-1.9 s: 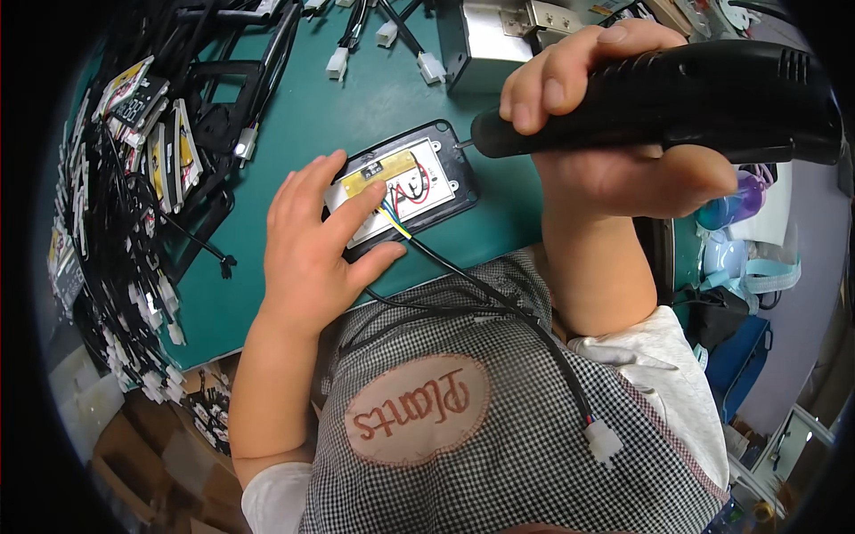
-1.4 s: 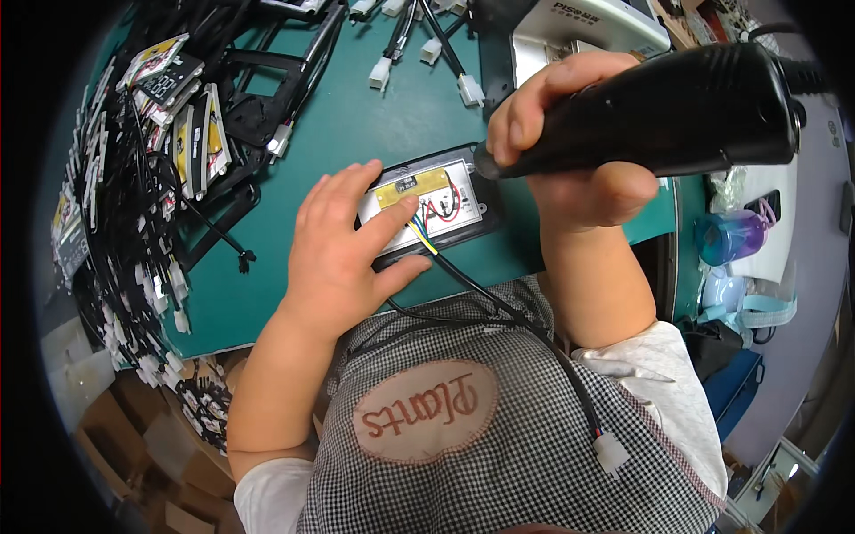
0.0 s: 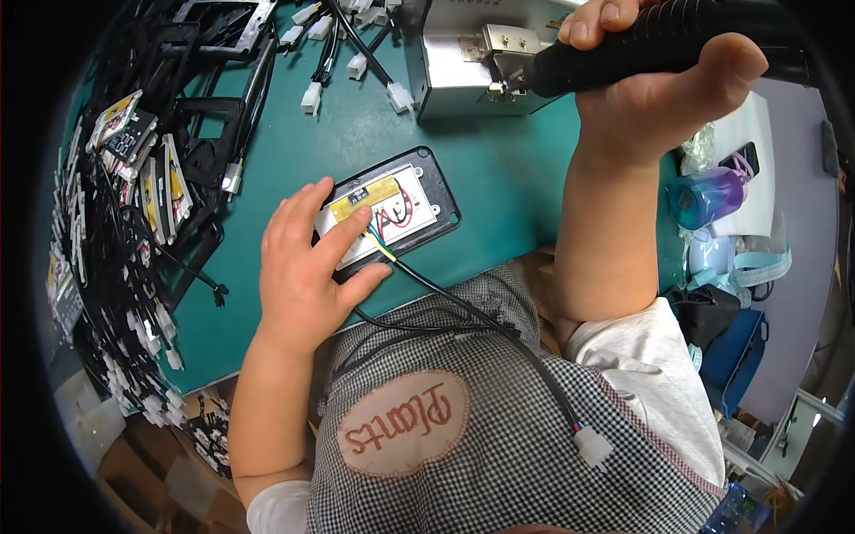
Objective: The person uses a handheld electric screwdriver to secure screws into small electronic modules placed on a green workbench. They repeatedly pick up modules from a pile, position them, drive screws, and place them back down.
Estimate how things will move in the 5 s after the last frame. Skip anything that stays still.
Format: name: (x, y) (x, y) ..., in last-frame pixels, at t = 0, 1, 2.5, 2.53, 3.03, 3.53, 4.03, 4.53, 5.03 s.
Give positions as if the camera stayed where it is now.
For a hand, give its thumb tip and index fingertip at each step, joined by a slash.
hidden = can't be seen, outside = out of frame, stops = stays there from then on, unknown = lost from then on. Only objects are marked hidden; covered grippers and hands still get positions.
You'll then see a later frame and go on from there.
black electric screwdriver: (668, 43) (670, 122) (612, 214) (610, 210) (572, 166) (694, 77) (690, 80) (632, 84) (404, 267)
left hand: (375, 270)/(361, 211) (367, 269)/(357, 209) (353, 253)/(354, 213) (351, 254)/(352, 214) (360, 261)/(353, 218) (364, 260)/(358, 217) (367, 261)/(359, 216) (359, 261)/(353, 215) (340, 264)/(328, 210)
right hand: (826, 125)/outside (807, 225)/(734, 62) (701, 329)/(624, 149) (695, 322)/(612, 142) (639, 294)/(495, 120) (805, 201)/(721, 26) (798, 186)/(706, 23) (778, 193)/(622, 2) (551, 401)/(303, 210)

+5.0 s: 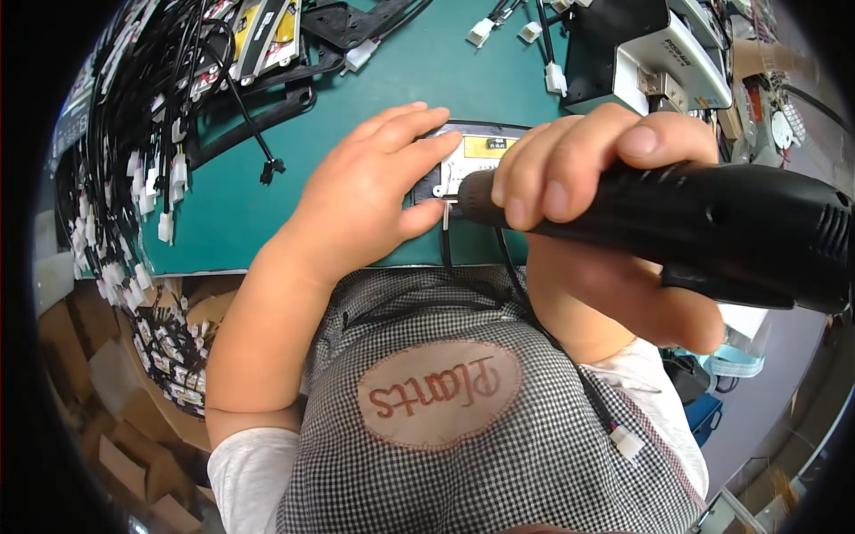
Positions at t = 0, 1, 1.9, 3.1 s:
black electric screwdriver: (668, 220) (682, 168) (736, 114) (707, 118)
left hand: (428, 197)/(451, 138) (458, 210)/(462, 139) unknown
right hand: (684, 366)/(646, 132) (743, 273)/(666, 99) (797, 182)/(747, 70) (787, 166)/(732, 63)

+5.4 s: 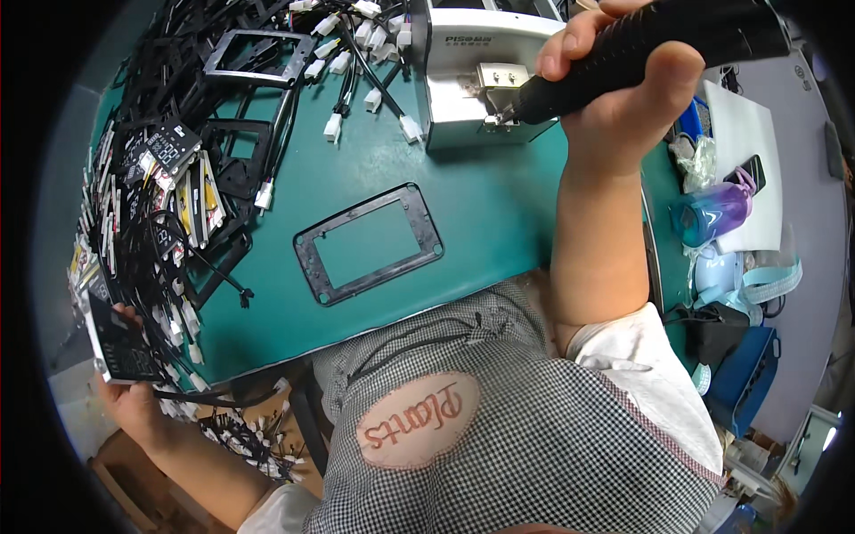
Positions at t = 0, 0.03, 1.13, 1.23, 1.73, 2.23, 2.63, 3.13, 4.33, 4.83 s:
black electric screwdriver: (644, 53) (640, 50) (491, 110) (477, 112) (489, 93) (648, 58) (631, 123) (625, 168) (600, 246) (555, 220)
white display module with cable: (118, 340) (123, 340) (382, 234) (382, 234) (406, 229) stops
left hand: (134, 361)/(114, 316) (139, 364)/(119, 316) (376, 274)/(374, 236) (376, 274)/(374, 236) (393, 268)/(389, 233) (403, 265)/(402, 226) (404, 264)/(403, 226) (401, 263)/(398, 226) (404, 269)/(403, 248) (385, 271)/(383, 239)
right hand: (730, 96)/(610, 7) (736, 96)/(604, 5) (589, 148)/(452, 76) (539, 146)/(430, 83) (532, 139)/(449, 69) (738, 111)/(627, 12) (743, 197)/(618, 64) (694, 228)/(615, 118) (701, 332)/(604, 187) (603, 321)/(493, 176)

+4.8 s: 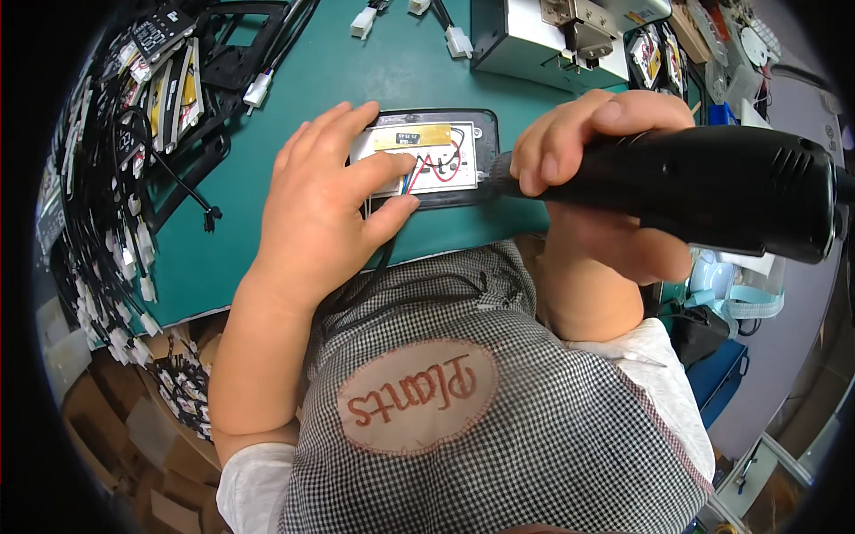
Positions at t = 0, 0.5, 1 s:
black electric screwdriver: (675, 180) (745, 134) (743, 65)
right hand: (686, 306)/(615, 106) (809, 259)/(777, 97) unknown

